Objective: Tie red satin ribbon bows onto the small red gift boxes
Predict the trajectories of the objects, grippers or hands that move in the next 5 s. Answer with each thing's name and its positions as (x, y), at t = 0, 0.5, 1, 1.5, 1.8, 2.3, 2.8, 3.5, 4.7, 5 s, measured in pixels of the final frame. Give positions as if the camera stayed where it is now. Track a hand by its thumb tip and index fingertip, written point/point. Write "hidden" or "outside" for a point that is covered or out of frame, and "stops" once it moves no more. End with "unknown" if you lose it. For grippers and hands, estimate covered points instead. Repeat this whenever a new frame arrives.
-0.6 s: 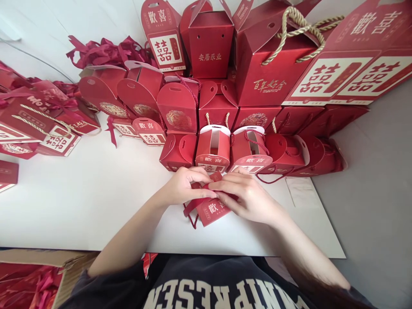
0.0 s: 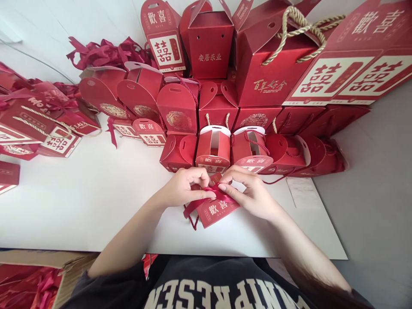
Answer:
small red gift box with white lettering: (216, 205) (216, 206) (216, 207) (214, 204) (215, 202) (215, 199) (217, 200) (215, 191) stops
red satin ribbon: (214, 193) (210, 197) (216, 195) (219, 197) (217, 193) (214, 191) (217, 191) (215, 185) (218, 188) (217, 188)
left hand: (215, 197)/(203, 191) (213, 192)/(202, 190) (212, 200)/(208, 196) (210, 187)/(215, 193) (211, 188)/(216, 192) (204, 188)/(198, 194) (205, 192)/(200, 197) (204, 189)/(204, 182) (204, 186)/(215, 178) (206, 188)/(212, 184)
right hand: (221, 187)/(221, 191) (220, 195)/(217, 198) (225, 198)/(220, 199) (223, 189)/(221, 190) (220, 188)/(217, 185) (219, 189)/(217, 187) (225, 186)/(227, 191) (232, 182)/(229, 180) (231, 194)/(233, 186) (235, 188)/(232, 185)

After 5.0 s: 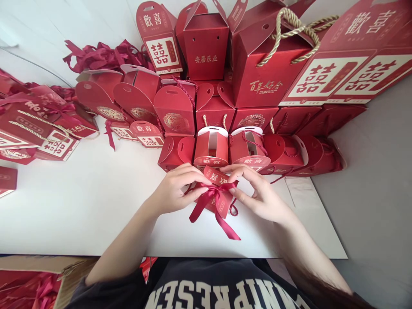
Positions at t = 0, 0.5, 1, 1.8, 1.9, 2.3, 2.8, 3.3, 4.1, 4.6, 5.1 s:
red satin ribbon: (215, 190) (215, 190) (212, 188) (211, 191) (209, 190) (208, 189) (207, 190) (207, 189) (208, 195) stops
left hand: (205, 189)/(210, 186) (202, 189)/(211, 188) (201, 187)/(197, 193) (206, 185)/(195, 193) (205, 182)/(192, 190) (205, 180)/(188, 189) (202, 182)/(188, 195) (200, 183)/(181, 190) (209, 203)/(192, 194) (211, 205)/(193, 195) (207, 206)/(189, 195)
right hand: (233, 189)/(230, 186) (228, 186)/(222, 183) (233, 184)/(225, 179) (225, 188)/(228, 197) (225, 187)/(231, 197) (226, 186)/(230, 196) (216, 216)/(232, 218) (231, 187)/(243, 199) (227, 207)/(235, 226) (237, 183)/(234, 183) (219, 190)/(227, 198)

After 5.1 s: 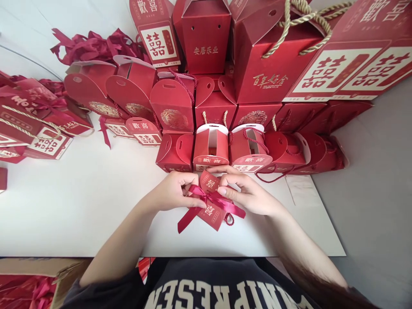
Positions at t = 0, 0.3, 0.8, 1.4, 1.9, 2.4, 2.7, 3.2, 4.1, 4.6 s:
left hand: (207, 207)/(189, 195) (206, 208)/(187, 195) (196, 197)/(185, 196) (201, 184)/(188, 195) (201, 187)/(186, 200) (200, 183)/(189, 201) (199, 182)/(187, 198) (204, 185)/(188, 195) (208, 215)/(200, 202) (208, 217)/(197, 202)
right hand: (220, 190)/(228, 199) (222, 189)/(230, 201) (227, 189)/(228, 194) (240, 206)/(243, 217) (230, 199)/(234, 204) (232, 194)/(237, 195) (233, 201)/(242, 209) (240, 213)/(246, 219) (225, 194)/(235, 207) (223, 194)/(234, 198)

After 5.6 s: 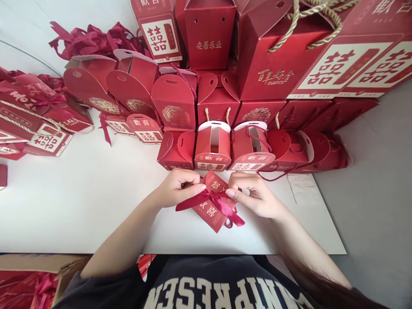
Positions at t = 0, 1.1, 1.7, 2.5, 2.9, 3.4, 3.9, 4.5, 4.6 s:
small red gift box with white lettering: (213, 203) (217, 204) (210, 203) (208, 210) (209, 210) (213, 208) (207, 206) (197, 221) (200, 221)
red satin ribbon: (210, 195) (213, 197) (206, 196) (199, 205) (200, 206) (213, 204) (204, 203) (197, 217) (199, 217)
left hand: (205, 187)/(186, 192) (193, 194)/(186, 200) (191, 230)/(212, 172) (188, 235)/(216, 182) (187, 236)/(216, 183) (195, 203)/(197, 199) (197, 215)/(189, 195) (177, 209)/(168, 208) (174, 215)/(164, 219)
right hand: (227, 191)/(237, 203) (240, 188)/(234, 176) (222, 217)/(219, 201) (215, 221)/(206, 212) (217, 221)/(208, 212) (239, 193)/(235, 195) (229, 197)/(219, 175) (223, 229)/(225, 223) (223, 223)/(228, 223)

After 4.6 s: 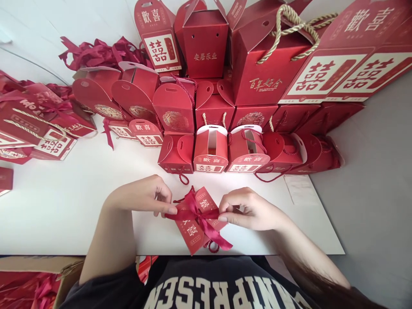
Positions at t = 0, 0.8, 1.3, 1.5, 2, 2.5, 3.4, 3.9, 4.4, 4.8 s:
small red gift box with white lettering: (199, 221) (215, 204) (215, 205) (216, 205) (173, 221) (125, 199) outside outside outside (8, 86)
red satin ribbon: (198, 216) (214, 200) (215, 200) (215, 200) (169, 211) (109, 195) outside outside outside outside
left hand: (174, 215)/(164, 219) (193, 208)/(170, 206) (187, 214)/(167, 211) (182, 210)/(180, 201) (163, 204)/(155, 168) (128, 209)/(104, 187) (16, 54)/outside unknown
right hand: (221, 222)/(226, 222) (231, 198)/(239, 205) (235, 188)/(239, 196) (241, 179)/(245, 192) (233, 221)/(214, 210) (226, 225)/(217, 219) (222, 220)/(215, 216) (223, 214)/(214, 211) (223, 218)/(212, 213) (242, 198)/(227, 186)

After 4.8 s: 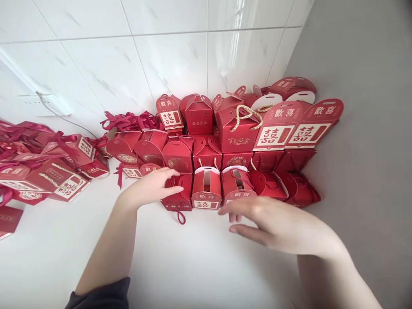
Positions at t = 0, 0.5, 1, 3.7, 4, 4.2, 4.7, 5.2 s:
small dark red gift box with cord handle: (177, 192) (175, 205) (175, 205) (176, 204) (177, 206) (178, 206) (172, 202) (169, 218)
red satin ribbon: hidden hidden hidden hidden hidden (209, 210) (208, 213) (214, 220)
left hand: (183, 188)/(181, 176) (165, 174)/(167, 168) unknown
right hand: (234, 229)/(222, 219) (240, 198)/(230, 193) (243, 188)/(234, 184) unknown

